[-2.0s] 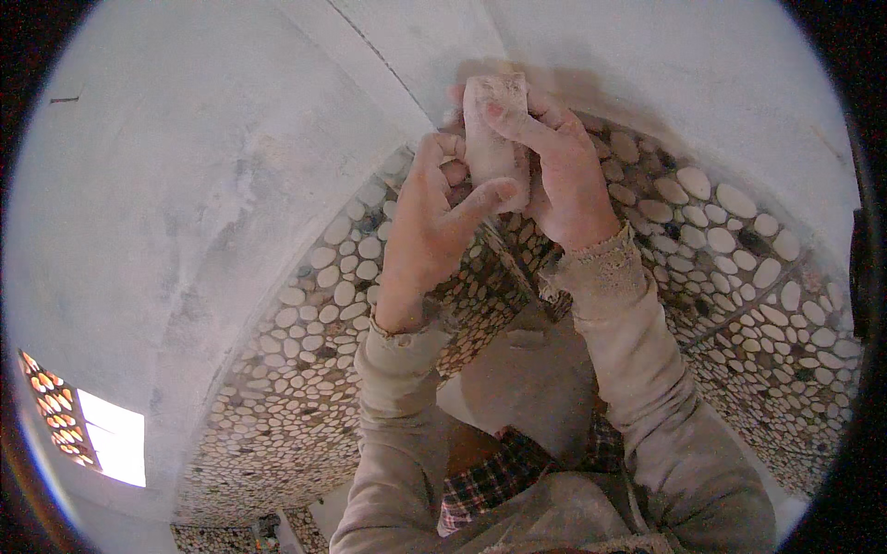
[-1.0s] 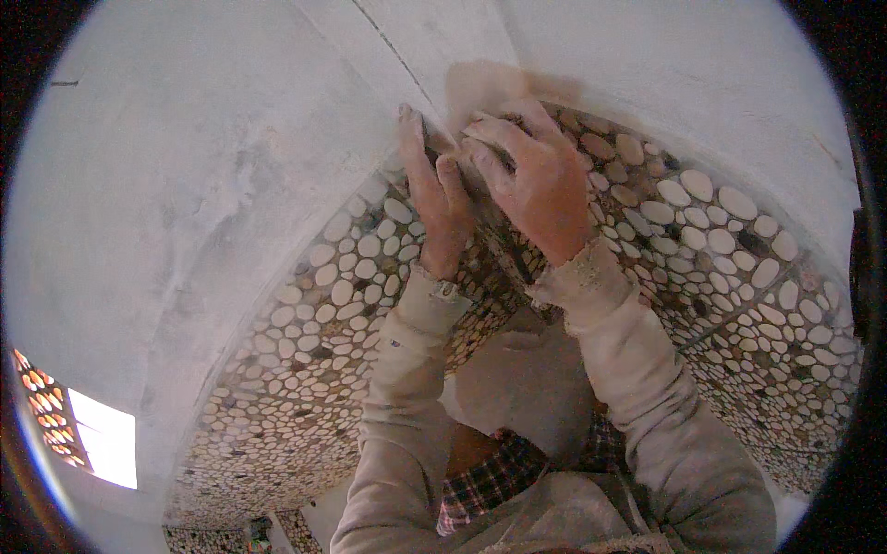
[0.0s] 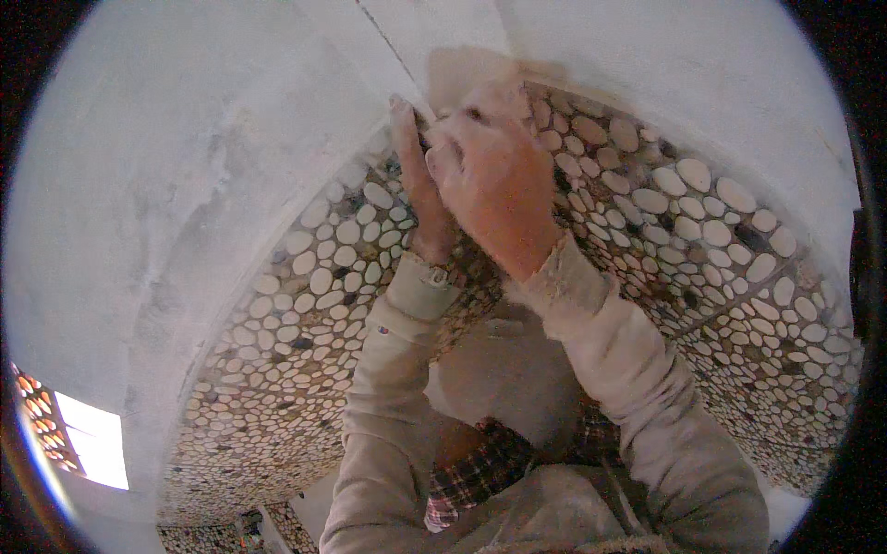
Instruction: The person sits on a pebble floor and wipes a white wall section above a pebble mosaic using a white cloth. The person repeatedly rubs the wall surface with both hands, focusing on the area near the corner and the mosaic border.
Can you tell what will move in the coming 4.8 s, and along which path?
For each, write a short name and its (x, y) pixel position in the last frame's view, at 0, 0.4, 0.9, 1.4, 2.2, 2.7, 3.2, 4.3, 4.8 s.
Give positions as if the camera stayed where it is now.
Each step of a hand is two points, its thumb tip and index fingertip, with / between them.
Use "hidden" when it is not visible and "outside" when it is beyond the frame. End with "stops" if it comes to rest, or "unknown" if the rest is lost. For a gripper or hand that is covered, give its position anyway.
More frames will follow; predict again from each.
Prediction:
folded white sandpaper sheet: (455, 132) (552, 83) outside (490, 15) (444, 35) (461, 29) (457, 25) (479, 18) (473, 82)
left hand: (429, 145)/(405, 105) (451, 156)/(405, 111) (483, 158)/(417, 119) (471, 174)/(427, 138) (470, 187)/(405, 133) (474, 181)/(415, 125) (480, 180)/(421, 126) (484, 176)/(422, 121) (483, 175)/(414, 117)
right hand: (445, 137)/(443, 126) (549, 63)/(541, 61) outside outside (435, 60)/(418, 29) (439, 45)/(432, 26) (442, 45)/(431, 25) (464, 35)/outside (461, 101)/(462, 62)

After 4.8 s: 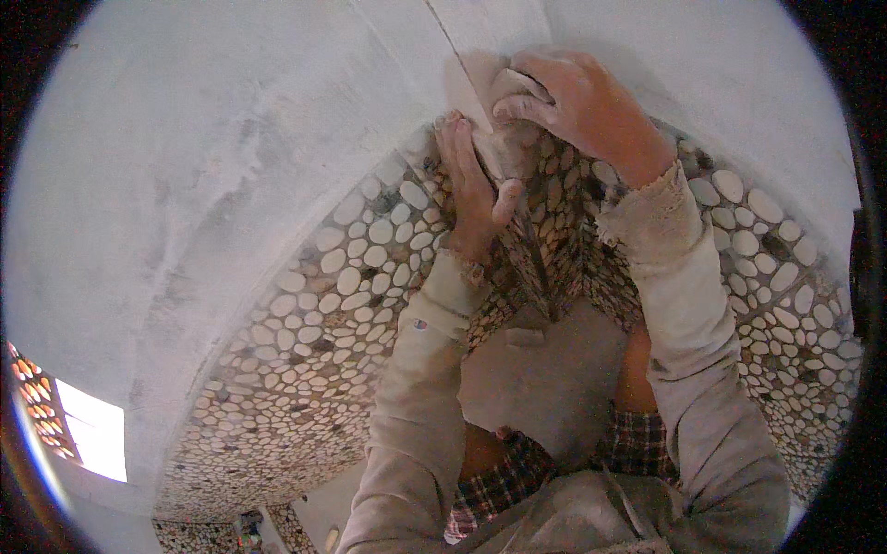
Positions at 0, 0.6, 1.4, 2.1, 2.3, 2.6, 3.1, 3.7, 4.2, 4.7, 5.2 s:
folded white sandpaper sheet: (521, 86) (508, 90) (508, 78) (510, 91) (532, 45) (527, 49) (512, 98) (515, 92) (532, 71) (520, 93) (530, 88)
left hand: (526, 179)/(457, 117) (521, 172)/(453, 115) (525, 187)/(459, 125) (522, 157)/(448, 107) (533, 142)/(446, 90) (539, 145)/(445, 87) (533, 143)/(443, 87) stops
right hand: (508, 104)/(511, 65) (494, 90)/(491, 75) (494, 80)/(511, 66) (495, 99)/(497, 67) (517, 57)/(534, 29) (523, 69)/(522, 46) (497, 102)/(505, 73) (491, 112)/(513, 83) (520, 94)/(536, 62) (515, 97)/(510, 85) (519, 103)/(507, 79)

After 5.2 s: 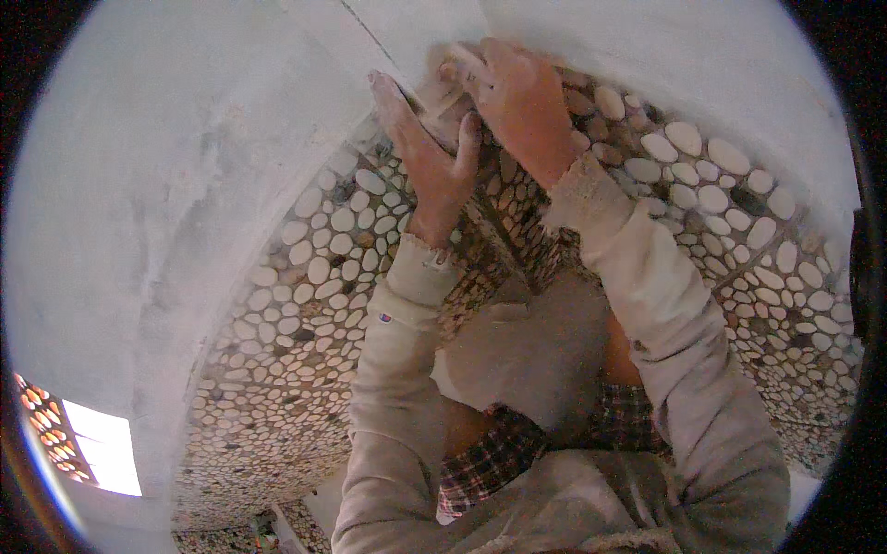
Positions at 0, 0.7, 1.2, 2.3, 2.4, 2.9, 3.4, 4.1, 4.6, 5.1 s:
folded white sandpaper sheet: (468, 64) (468, 60) (470, 61) (466, 75) (453, 97) (452, 97) (452, 94) (460, 79) (475, 69) (440, 86)
right hand: (458, 80)/(445, 58) (464, 78)/(455, 55) (454, 83)/(461, 67) (449, 94)/(461, 69) (443, 102)/(454, 76) (445, 93)/(435, 70) (442, 95)/(453, 80) (458, 94)/(452, 73) (470, 82)/(461, 69) (450, 94)/(440, 77)

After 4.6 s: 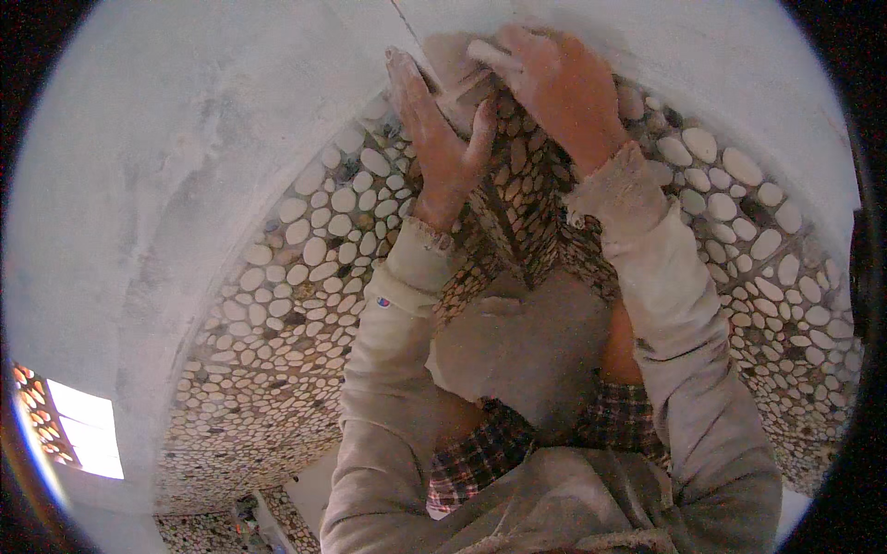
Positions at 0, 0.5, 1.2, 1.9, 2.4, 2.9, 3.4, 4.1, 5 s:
folded white sandpaper sheet: (492, 57) (455, 70) (454, 42) (341, 84) (382, 94) (389, 100) (397, 106) (389, 111) (390, 108)
left hand: (490, 108)/(402, 62) (493, 98)/(409, 55) (453, 77)/(465, 64) (332, 71)/(333, 72) (387, 102)/(385, 73) (397, 99)/(399, 76) (406, 102)/(404, 83) (411, 109)/(414, 88) (396, 109)/(408, 86)
right hand: (486, 69)/(478, 55) (465, 79)/(456, 61) (442, 59)/(469, 34) (475, 54)/(487, 34) (473, 83)/(482, 43) (470, 92)/(480, 53) stops

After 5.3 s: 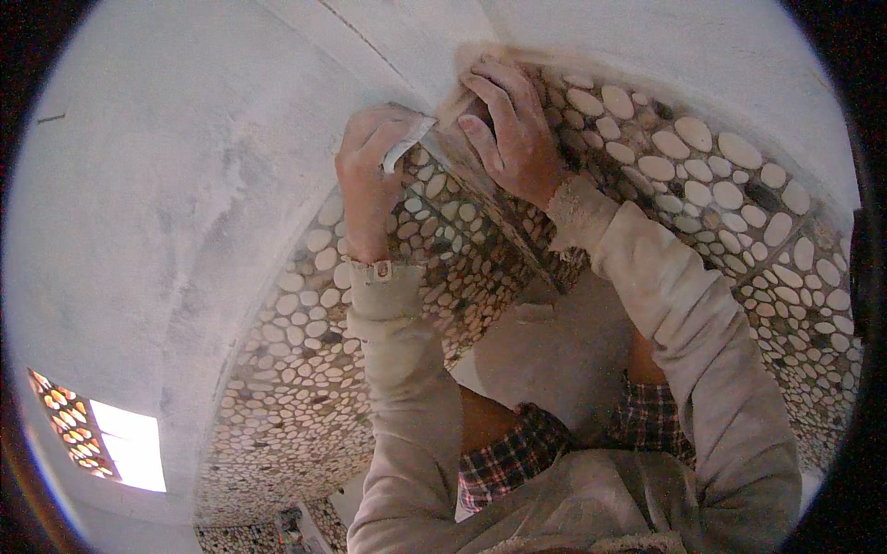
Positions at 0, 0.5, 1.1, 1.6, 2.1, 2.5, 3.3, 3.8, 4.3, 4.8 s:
folded white sandpaper sheet: (406, 137) (404, 136) (407, 132) (408, 131) (408, 129) (406, 125) (411, 129) (370, 120) (316, 140) (377, 119)
left hand: (404, 147)/(415, 119) (403, 143)/(412, 115) (405, 141)/(408, 116) (414, 142)/(409, 117) (419, 142)/(413, 121) (420, 141)/(415, 118) (420, 139)/(417, 120) (376, 127)/(355, 111) (291, 146)/(283, 130) (403, 118)/(386, 104)
right hand: (467, 116)/(468, 76) (466, 116)/(468, 77) (465, 118)/(468, 77) (465, 118)/(469, 77) (465, 118)/(468, 77) (466, 119)/(469, 79) (468, 117)/(470, 78) (465, 122)/(468, 80) (466, 120)/(469, 80) (430, 156)/(410, 104)

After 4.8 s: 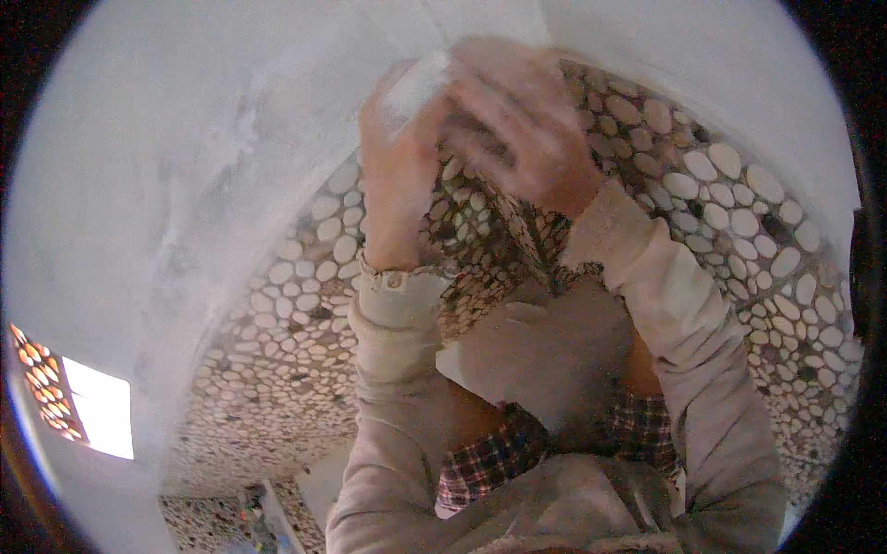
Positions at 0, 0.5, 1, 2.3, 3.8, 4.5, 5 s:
folded white sandpaper sheet: (416, 87) (562, 15) outside outside outside outside outside
left hand: (446, 90)/(427, 74) (531, 118)/(459, 66) (538, 141)/(480, 86) (473, 107)/(418, 74) outside (484, 30)/(478, 10) outside
right hand: (464, 135)/(458, 76) (537, 58)/(561, 15) outside (438, 2)/outside (410, 26)/outside outside (457, 10)/outside

